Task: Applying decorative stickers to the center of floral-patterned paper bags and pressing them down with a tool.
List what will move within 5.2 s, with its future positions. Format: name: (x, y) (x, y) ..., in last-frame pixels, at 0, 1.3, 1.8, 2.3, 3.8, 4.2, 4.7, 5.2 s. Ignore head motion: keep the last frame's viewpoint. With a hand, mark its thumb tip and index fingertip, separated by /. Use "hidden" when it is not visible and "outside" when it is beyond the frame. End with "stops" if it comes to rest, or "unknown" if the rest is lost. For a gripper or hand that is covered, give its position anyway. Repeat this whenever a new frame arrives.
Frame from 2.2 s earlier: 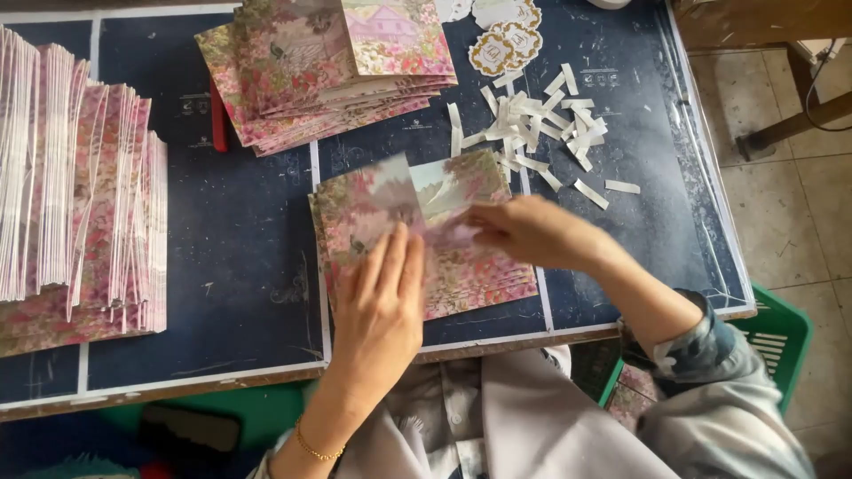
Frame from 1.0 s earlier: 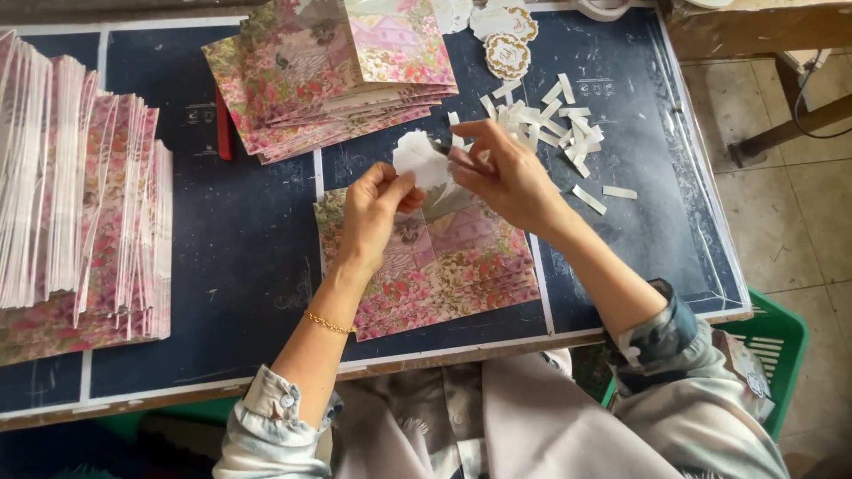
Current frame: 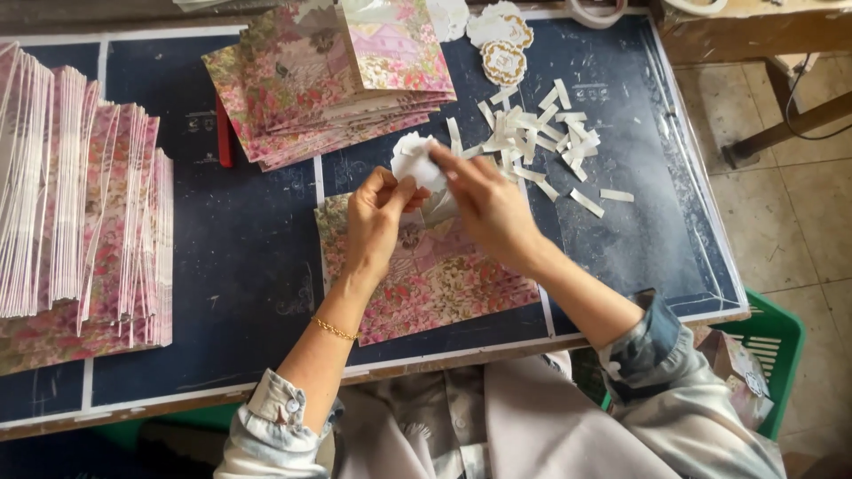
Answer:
pink craft knife: hidden hidden (451, 197) (446, 205) (432, 244) hidden hidden hidden
floral folded paper bag: (349, 53) (349, 53) (349, 53) (349, 53) (362, 66) (417, 214) (422, 250) (422, 250)
gold-edged white sticker: (418, 162) (449, 161) (429, 227) (425, 233) (422, 232) hidden hidden hidden
gold-edged white sticker: (503, 63) (503, 63) (503, 63) (503, 63) (503, 63) (503, 63) (503, 63) (489, 73)
left hand: (416, 179)/(412, 190) (398, 218)/(425, 182) (402, 216)/(392, 185) (394, 233)/(392, 201) (332, 94)/(344, 40) (382, 244)/(392, 188) (446, 235)/(434, 226) (433, 183)/(415, 202)
right hand: (454, 181)/(432, 151) (467, 166)/(475, 168) (448, 227)/(443, 204) (443, 235)/(441, 210) (427, 243)/(433, 236) (496, 180)/(484, 175) (493, 61)/(523, 64) (490, 94)/(511, 90)

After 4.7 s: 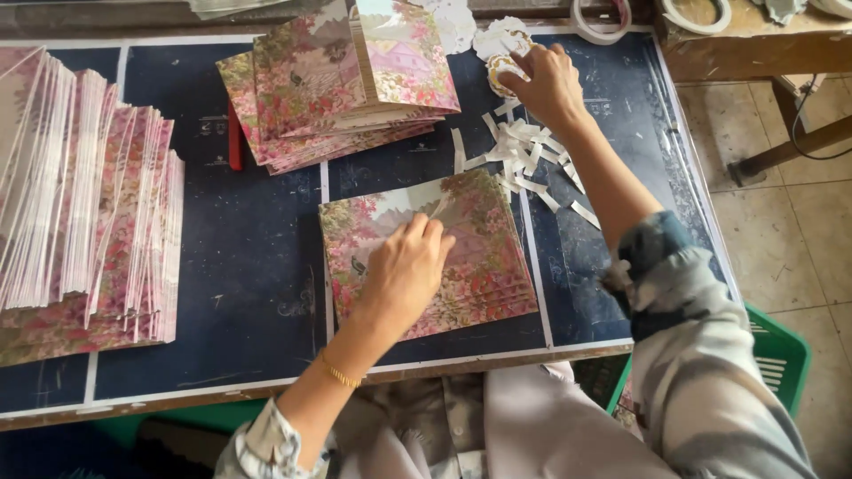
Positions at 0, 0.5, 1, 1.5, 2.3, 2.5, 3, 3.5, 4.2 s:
gold-edged white sticker: (505, 75) (495, 86) (510, 68) (446, 182) (456, 187) (448, 175) (448, 174) (448, 195) (420, 247)
left hand: (449, 242)/(438, 233) (438, 191)/(420, 209) (437, 188)/(422, 208) (440, 191)/(440, 163) (439, 202)/(448, 161) (433, 189)/(434, 145) (435, 191)/(436, 152) (400, 184)/(401, 145) (402, 175)/(408, 147)
right hand: (500, 75)/(529, 78) (496, 106)/(517, 103) (541, 72)/(538, 88) (468, 179)/(479, 174) (474, 175)/(450, 145) (514, 148)/(508, 127) (513, 149)/(535, 123) (468, 196)/(486, 207) (431, 235)/(422, 223)

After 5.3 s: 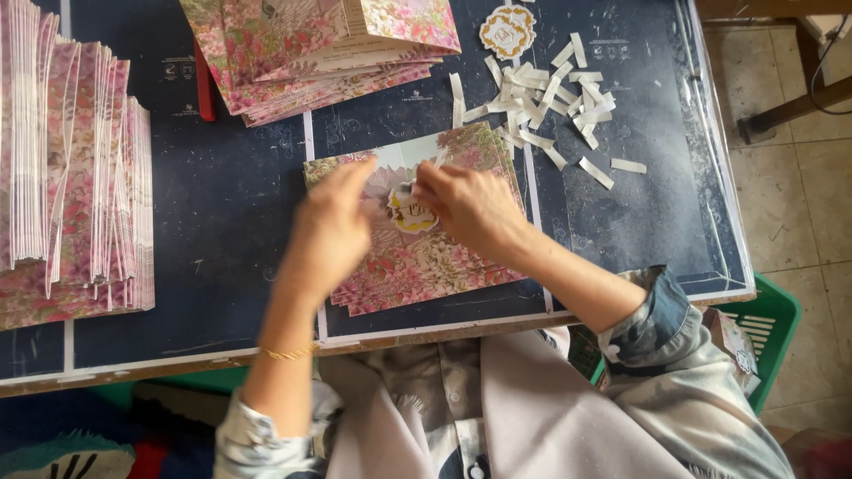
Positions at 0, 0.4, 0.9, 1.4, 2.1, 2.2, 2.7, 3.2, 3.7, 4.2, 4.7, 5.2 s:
pink craft knife: (426, 220) (421, 232) (551, 135) (565, 68) outside (562, 17) (455, 133) (458, 136) (460, 139) (463, 142) (451, 170) (446, 177)
floral folded paper bag: (341, 19) (349, 10) (412, 179) (422, 214) stops
gold-edged white sticker: (507, 32) (507, 32) (507, 32) (507, 32) (541, 3) (501, 43) (435, 110) (441, 113) (464, 113) (437, 171) (423, 199) (418, 201)
left hand: (364, 209)/(382, 165) (320, 35)/outside (371, 230)/(388, 168) (443, 227)/(435, 213) (457, 146)/(437, 174) (458, 144)/(447, 153) (418, 127)/(415, 93) (429, 134)/(425, 85) (416, 114)/(418, 89) (390, 127)/(395, 94) (390, 212)/(388, 176) (402, 211)/(383, 177)
right hand: (420, 195)/(420, 192) (416, 233)/(432, 209) (511, 162)/(533, 190) (492, 55)/(514, 53) outside/(583, 28) (533, 56)/(530, 55) (467, 141)/(444, 115) (520, 86)/(540, 60) (478, 109)/(503, 127) (444, 176)/(444, 163) (440, 197)/(442, 178) (433, 201)/(435, 182)

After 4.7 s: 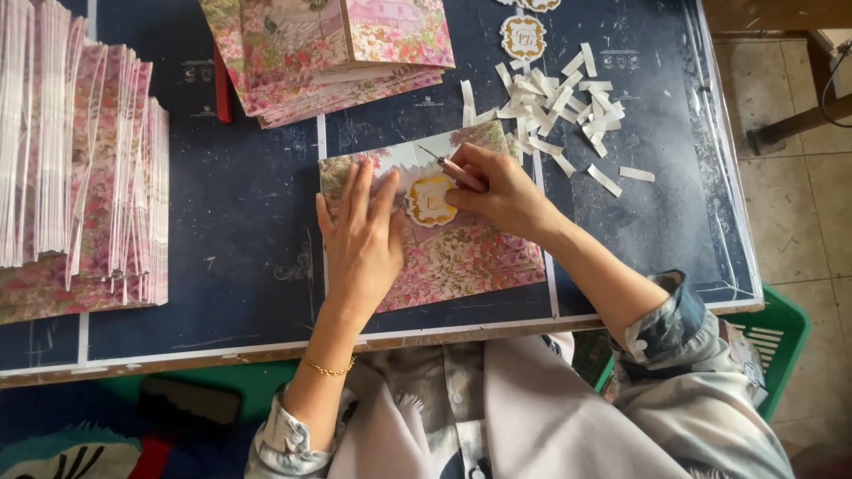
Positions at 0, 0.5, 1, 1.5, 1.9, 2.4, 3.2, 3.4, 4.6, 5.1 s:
pink craft knife: (459, 173) (454, 180) (447, 180) (449, 204) (450, 224) hidden hidden hidden hidden hidden
floral folded paper bag: (346, 27) (346, 27) (346, 27) (346, 27) (365, 42) (418, 204) (424, 215) stops
gold-edged white sticker: (522, 37) (522, 37) (522, 37) (522, 37) (522, 37) (522, 37) (522, 37) (507, 50) (432, 117) (452, 131)
left hand: (398, 213)/(396, 178) (410, 212)/(391, 179) (413, 215)/(392, 181) (339, 108)/(343, 65) (323, 75)/(328, 14) (413, 242)/(411, 186) (435, 133)/(430, 141) (416, 126)/(419, 145) (416, 131)/(419, 99) (438, 144)/(440, 100)
right hand: (448, 199)/(450, 181) (441, 203)/(442, 185) (441, 204)/(438, 180) (426, 197)/(443, 202) (446, 226)/(429, 217) (492, 200)/(469, 197) (511, 21)/(541, 14) (516, 33)/(541, 41) (467, 144)/(448, 105) (530, 79)/(509, 51)

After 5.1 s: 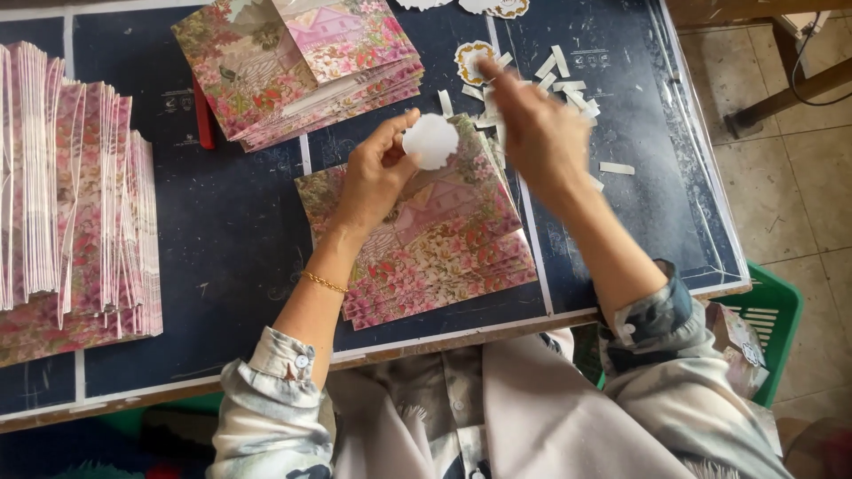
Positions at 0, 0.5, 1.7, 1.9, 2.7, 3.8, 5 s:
pink craft knife: hidden hidden (448, 163) (445, 164) (435, 167) hidden (450, 291)
floral folded paper bag: (296, 51) (296, 51) (296, 51) (296, 51) (296, 51) (296, 51) (345, 106)
gold-edged white sticker: (430, 141) (422, 136) (415, 207) (412, 208) (411, 206) (415, 212) (417, 199)
left hand: (421, 154)/(419, 111) (417, 148)/(409, 105) (385, 219)/(377, 190) (386, 218)/(377, 188) (403, 222)/(377, 188) (403, 225)/(376, 190) (327, 160)/(334, 100)
right hand: (503, 85)/(481, 60) (439, 167)/(443, 140) (435, 202)/(436, 191) (432, 202)/(433, 192) (425, 199)/(430, 180) (419, 203)/(425, 193) (442, 275)/(434, 251)

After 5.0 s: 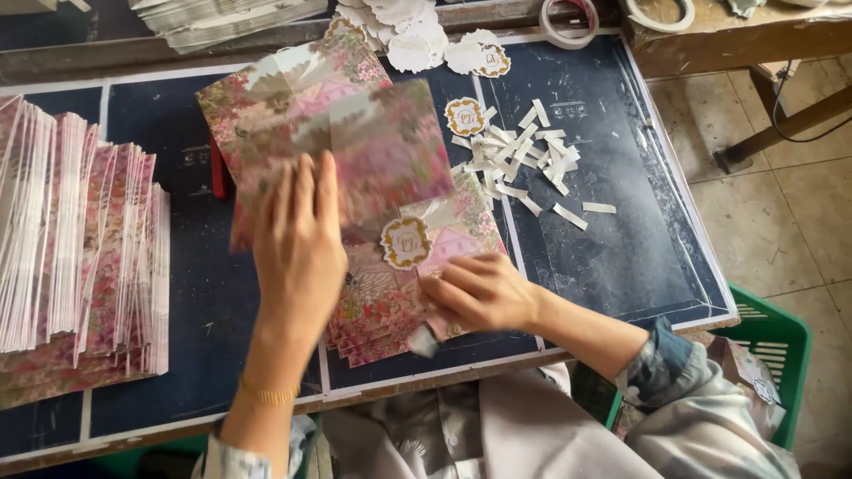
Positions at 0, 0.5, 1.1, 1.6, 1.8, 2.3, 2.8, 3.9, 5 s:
pink craft knife: (437, 329) (472, 249) hidden hidden hidden (454, 65) hidden (434, 177) hidden
floral folded paper bag: (339, 162) (402, 262) (410, 268) stops
gold-edged white sticker: hidden hidden hidden hidden hidden hidden hidden (404, 178) (413, 196)
bunch of white stickers: (415, 44) (415, 44) (415, 44) (407, 48) (402, 51) (449, 98) (449, 88) (443, 96) (443, 96)
left hand: (323, 209)/(329, 157) (396, 247)/(363, 192) (426, 235)/(421, 187) (423, 234)/(415, 184) (423, 232)/(417, 184) (428, 234)/(423, 186) (431, 233)/(420, 187) (394, 189)/(395, 208) (405, 201)/(400, 224)
right hand: (428, 313)/(422, 290) (462, 261)/(461, 230) (474, 122)/(486, 141) (396, 45)/(425, 9) (397, 50)/(423, 6) (444, 95)/(451, 80) (452, 120)/(477, 103) (441, 188)/(424, 161) (423, 223)/(430, 216)

